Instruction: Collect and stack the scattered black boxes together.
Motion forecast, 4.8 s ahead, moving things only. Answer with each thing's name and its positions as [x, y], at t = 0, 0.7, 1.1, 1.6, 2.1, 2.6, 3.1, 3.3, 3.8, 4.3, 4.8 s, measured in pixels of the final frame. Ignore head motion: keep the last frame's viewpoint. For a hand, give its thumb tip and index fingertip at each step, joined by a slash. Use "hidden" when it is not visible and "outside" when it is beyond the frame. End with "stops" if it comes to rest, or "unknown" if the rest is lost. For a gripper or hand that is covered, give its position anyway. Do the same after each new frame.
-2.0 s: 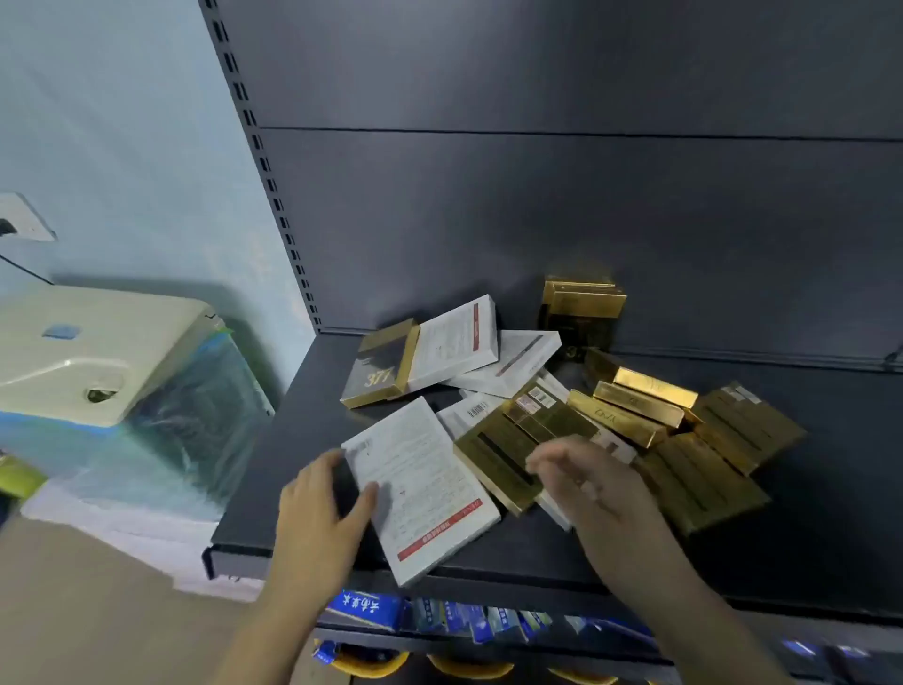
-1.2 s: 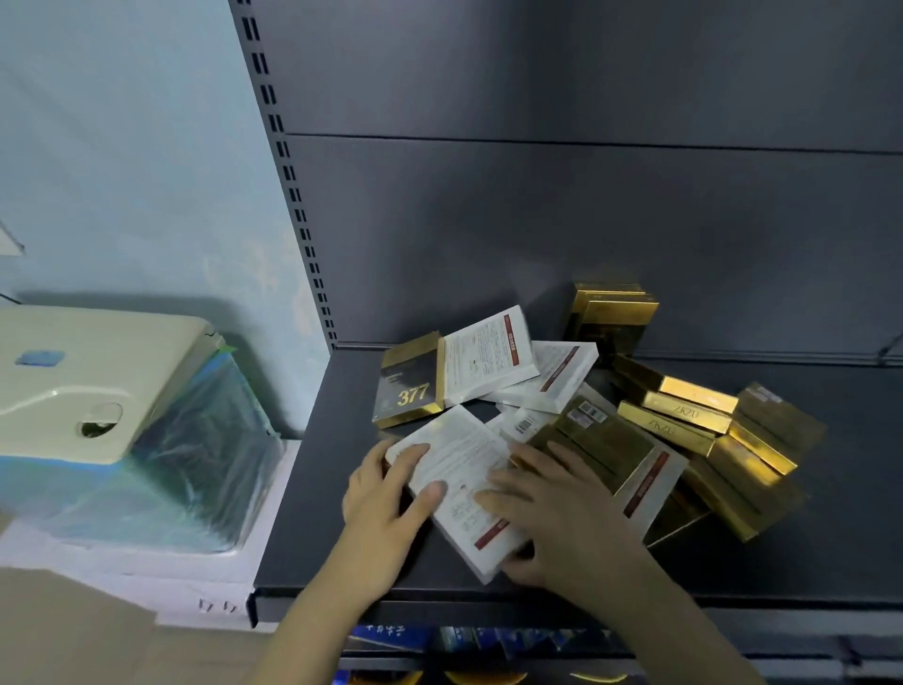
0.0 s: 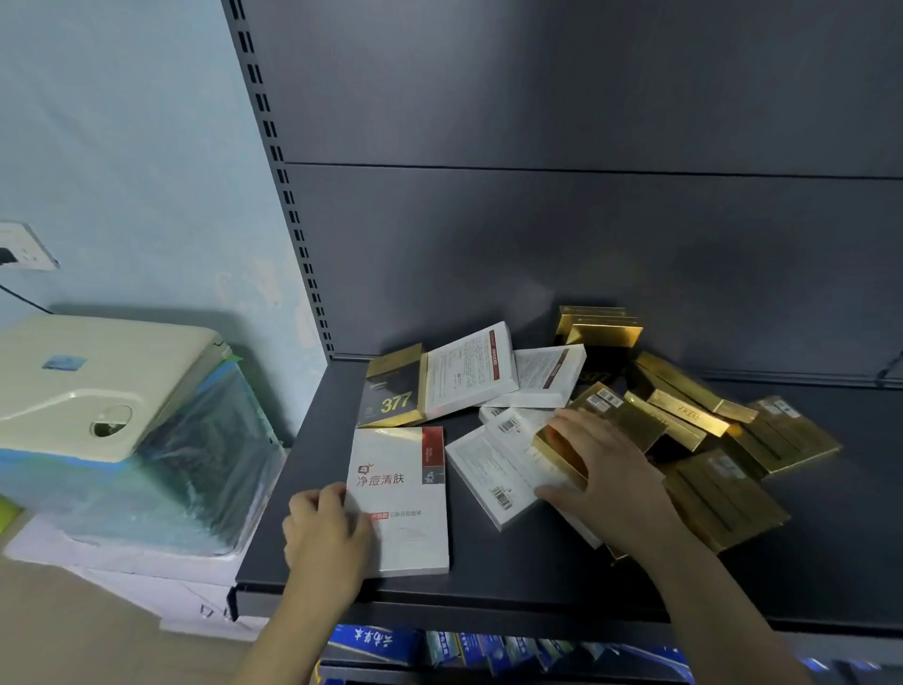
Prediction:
white box with red print: [399, 499] [397, 489] [397, 489] [397, 489] [397, 489] [454, 480] [533, 472] stops
white box with red print: [543, 445] [543, 445] [543, 445] [603, 450] [629, 430] [681, 476] stops
black and gold 377 box: [600, 431] [609, 427] [557, 435] [503, 437] [392, 444] [493, 446] [496, 441] [501, 440] [475, 454] [381, 486] [393, 484]
black and gold 377 box: [392, 387] [392, 387] [392, 387] [392, 387] [392, 387] [392, 387] [392, 383] [387, 379] [384, 488] [381, 552] [381, 552]
bunch of black and gold 377 boxes: [598, 336] [598, 336] [598, 336] [598, 336] [598, 336] [598, 336] [598, 336] [598, 336] [598, 336] [598, 336] [627, 333]
left hand: [357, 515]/[342, 490] [541, 480]/[497, 393] [524, 458]/[517, 451] [478, 468]/[477, 464] [371, 468]/[364, 486] [470, 472]/[466, 469] [401, 401]/[388, 408] [431, 396]/[363, 374] [421, 511]/[369, 472] [342, 479]/[368, 449] [337, 488]/[340, 456]
right hand: [530, 481]/[549, 405] [650, 367]/[648, 345] [597, 419]/[595, 400] [544, 504]/[534, 441] [593, 471]/[582, 418] [550, 463]/[548, 418] [528, 453]/[543, 418] [539, 456]/[547, 422] [510, 462]/[515, 439] [469, 447]/[468, 425] [662, 339]/[648, 294]

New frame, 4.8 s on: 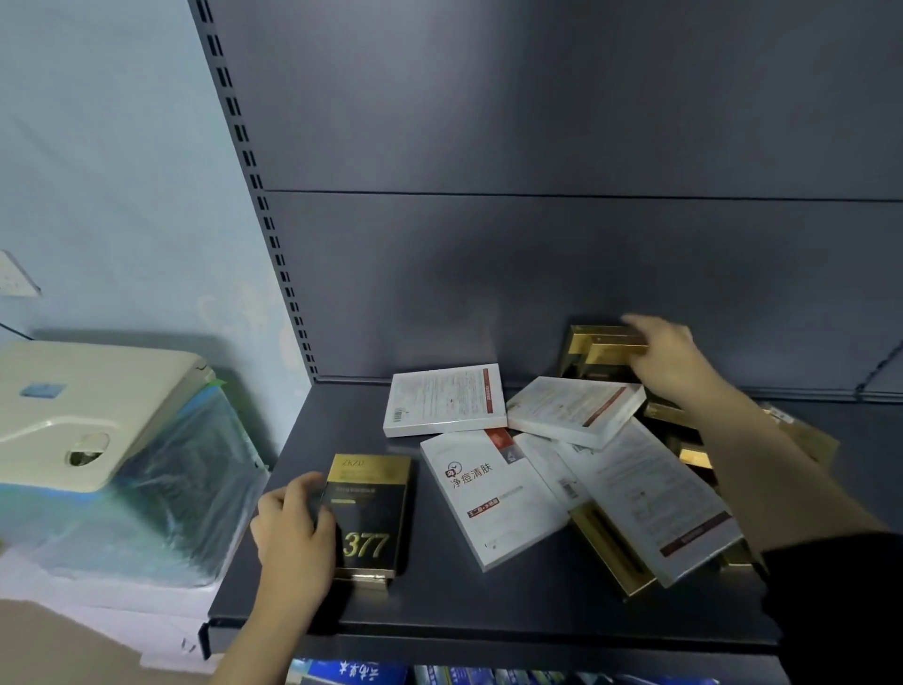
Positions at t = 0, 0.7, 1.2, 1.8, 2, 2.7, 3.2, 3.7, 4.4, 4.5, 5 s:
black and gold 377 box: [364, 514] [351, 543] [351, 543] [351, 543] [351, 543] hidden hidden hidden hidden hidden hidden
bunch of black and gold 377 boxes: [604, 353] [567, 305] [472, 446] [453, 472] [388, 504] [386, 532] stops
black and gold 377 box: [693, 404] [693, 404] [693, 404] [693, 404] [693, 404] [693, 404] [697, 396] [710, 364] [446, 434] [410, 440] [346, 473]
black and gold 377 box: [680, 422] [680, 422] [680, 422] [680, 422] [680, 422] [680, 422] [688, 420] [698, 386] [467, 357] [448, 371] [467, 434]
left hand: [316, 516]/[320, 482] [373, 463]/[376, 417] [446, 421]/[450, 410] [320, 469]/[348, 477] [333, 476]/[353, 463] [424, 430]/[419, 389] [520, 459]/[534, 439] [509, 466]/[527, 449] [430, 438]/[417, 420] [391, 443]/[399, 435] [316, 465]/[341, 468]
right hand: [640, 358]/[625, 314] [588, 281]/[583, 251] [484, 378]/[484, 372] [475, 431]/[464, 433] [421, 460]/[407, 457] [690, 393]/[700, 350] [681, 434]/[692, 390] [704, 378]/[720, 346] [504, 350]/[479, 364] [462, 399]/[443, 401] [491, 400]/[474, 407]

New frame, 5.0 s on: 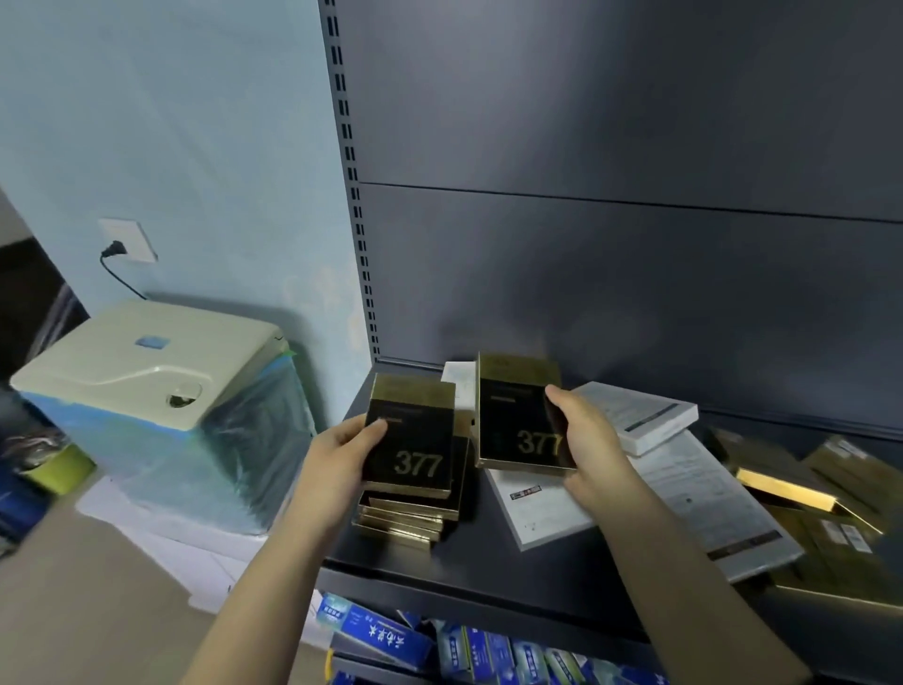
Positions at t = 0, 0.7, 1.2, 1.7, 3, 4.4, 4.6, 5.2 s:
black and gold 377 box: [409, 434] [424, 447] stops
black and gold 377 box: [522, 412] [567, 434] [636, 457] [601, 443] [596, 478] [578, 502] [598, 506] [600, 498]
black and gold 377 box: [773, 469] [773, 469] [774, 465] [808, 409] [596, 429] [579, 497] [583, 495] [596, 490]
black and gold 377 box: [856, 480] [856, 480] [856, 480] [856, 480] [831, 458] [610, 443] [622, 447] [615, 429]
black and gold 377 box: [835, 556] [835, 556] [835, 556] [835, 556] [835, 556] [835, 556] [847, 561] [864, 449]
left hand: [383, 424]/[404, 430] [518, 438]/[506, 386] [593, 476]/[603, 444] [564, 454]/[580, 454] [581, 447]/[564, 395] [586, 459]/[584, 442] [593, 462]/[585, 437] [587, 450]/[588, 424]
right hand: [546, 388]/[528, 393] [592, 407]/[570, 409] [803, 515]/[783, 461] [860, 366]/[865, 357] [800, 425]/[825, 430] [668, 403]/[676, 379] [815, 519]/[804, 460] [835, 441]/[846, 428]

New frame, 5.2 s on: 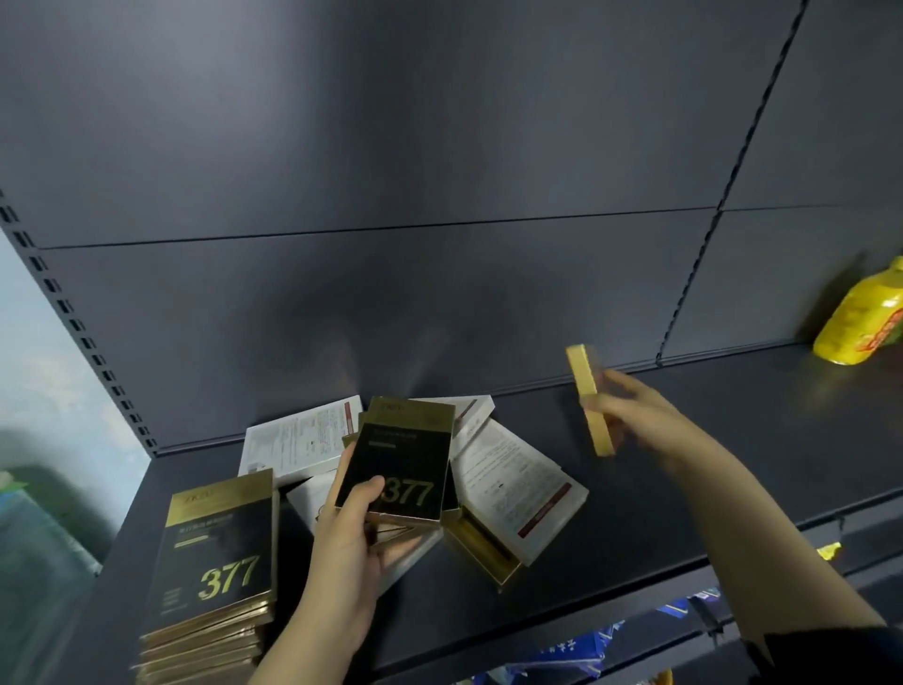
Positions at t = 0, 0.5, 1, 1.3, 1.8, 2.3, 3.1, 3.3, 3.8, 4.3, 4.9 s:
white box with red print: [313, 501] [313, 501] [313, 501] [313, 501] [408, 513] [507, 492] [500, 496] stops
white box with red print: [299, 439] [299, 439] [299, 439] [299, 439] [299, 439] [404, 411] [421, 414] stops
white box with red print: [516, 487] [516, 487] [516, 487] [516, 487] [516, 487] [516, 487] [516, 487] [516, 487] [664, 435] [665, 411] [665, 411]
white box with red print: hidden hidden hidden hidden hidden hidden hidden hidden [640, 454] [606, 421] [606, 421]
black and gold 377 box: [399, 534] [368, 541] [338, 563] [232, 554] [227, 545] [393, 583] [386, 580] [394, 582] [361, 597] [361, 597] hidden
black and gold 377 box: [401, 524] [373, 537] [340, 553] [226, 538] [215, 531] [389, 571] [385, 572] [393, 574] [360, 588] [360, 588] hidden
black and gold 377 box: [399, 458] [375, 457] [345, 539] [231, 523] [216, 519] [393, 560] [385, 564] [393, 566] [360, 579] [360, 579] hidden
black and gold 377 box: [591, 400] [467, 394] [328, 473] [205, 446] [192, 441] [379, 494] [375, 503] [370, 508] [341, 494] stops
black and gold 377 box: [481, 547] [481, 547] [481, 547] [481, 547] [481, 547] [481, 547] [481, 547] [481, 547] [481, 547] [593, 508] [405, 474]
left hand: [388, 484]/[389, 455] [366, 480]/[346, 433] [321, 481]/[328, 445] [197, 484]/[227, 471] [176, 499]/[208, 485] [370, 521]/[371, 494] [350, 530]/[352, 500] [367, 527]/[314, 478] [466, 509]/[452, 445] [476, 506]/[484, 477] [389, 493]/[373, 452]
right hand: [578, 398]/[588, 382] [500, 386]/[460, 392] [359, 467]/[376, 446] [369, 464]/[357, 436] [320, 527]/[294, 482] [411, 501]/[413, 452] [386, 507]/[386, 467] [381, 485]/[386, 458] [585, 463]/[589, 463] [568, 518]/[583, 447] [418, 476]/[405, 429]

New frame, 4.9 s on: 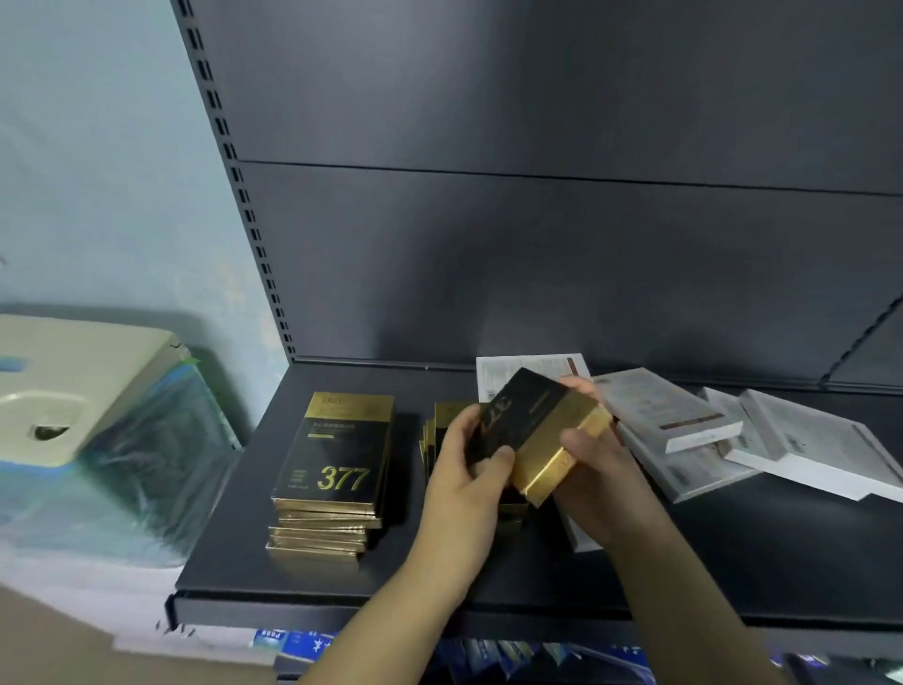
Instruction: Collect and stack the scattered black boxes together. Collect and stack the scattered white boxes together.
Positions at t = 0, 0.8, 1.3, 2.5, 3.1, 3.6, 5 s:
white box with red print: [525, 369] [525, 369] [525, 369] [525, 369] [525, 369] [553, 379] [571, 348]
white box with red print: [663, 408] [663, 408] [663, 408] [663, 408] [663, 408] [675, 399] [685, 389]
bunch of black and gold 377 boxes: [323, 527] [323, 527] [323, 527] [293, 493] [276, 516] stops
black and gold 377 box: [336, 449] [336, 449] [336, 449] [308, 415] [292, 435] stops
black and gold 377 box: hidden hidden hidden [385, 510] [370, 530] hidden hidden
black and gold 377 box: hidden hidden hidden [385, 502] [371, 523] hidden hidden
black and gold 377 box: hidden hidden hidden [385, 494] [372, 517] hidden hidden
black and gold 377 box: [447, 427] [447, 427] [447, 427] [384, 486] [372, 509] hidden hidden
black and gold 377 box: [542, 432] [561, 449] [509, 432] [393, 424] [377, 443] stops
left hand: [508, 447]/[500, 403] [494, 457]/[489, 440] [484, 465]/[483, 457] [287, 421]/[300, 431] [308, 392]/[286, 359] [572, 423]/[550, 370] [573, 326]/[559, 327]
right hand: [553, 437]/[535, 388] [596, 394]/[574, 403] [543, 410]/[548, 380] [389, 446]/[433, 399] [429, 429]/[465, 406] [652, 406]/[657, 384] [796, 338]/[805, 327]

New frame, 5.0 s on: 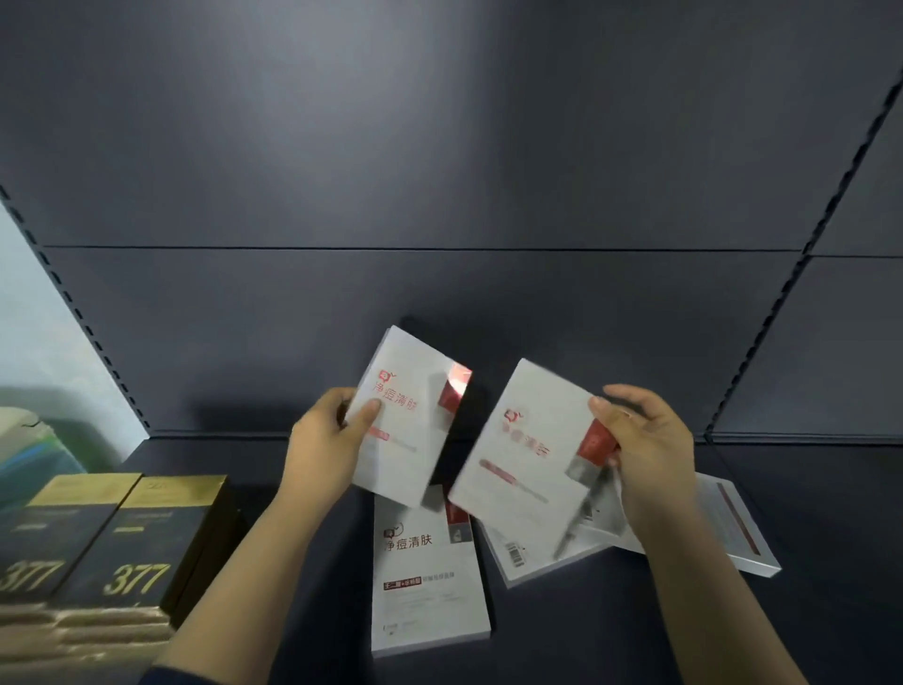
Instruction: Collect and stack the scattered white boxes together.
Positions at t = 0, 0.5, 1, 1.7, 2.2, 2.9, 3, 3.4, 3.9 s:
white box with red print: [409, 415] [395, 490] [399, 505] [367, 472] [394, 537] [403, 573] [403, 576] [347, 523] [461, 604]
white box with red print: [531, 455] [518, 511] [494, 528] [325, 488] [342, 521] [541, 497] [517, 525] [417, 573] [398, 566]
white box with red print: [543, 551] [543, 551] [543, 551] [543, 551] [543, 551] [543, 551] [543, 551] [543, 551] [528, 509]
left hand: [376, 398]/[369, 399] [357, 482]/[362, 506] [370, 502]/[379, 501] [296, 488]/[326, 474] [317, 519]/[336, 512] [373, 549]/[392, 557] [384, 541]/[398, 555] [396, 550]/[384, 521] [368, 561]/[350, 510]
right hand: [596, 405]/[603, 392] [563, 419]/[558, 416] [539, 436]/[536, 435] [450, 504]/[454, 480] [424, 552]/[452, 500] [565, 450]/[552, 450] [520, 476]/[510, 477] [430, 524]/[419, 509] [482, 564]/[528, 486]

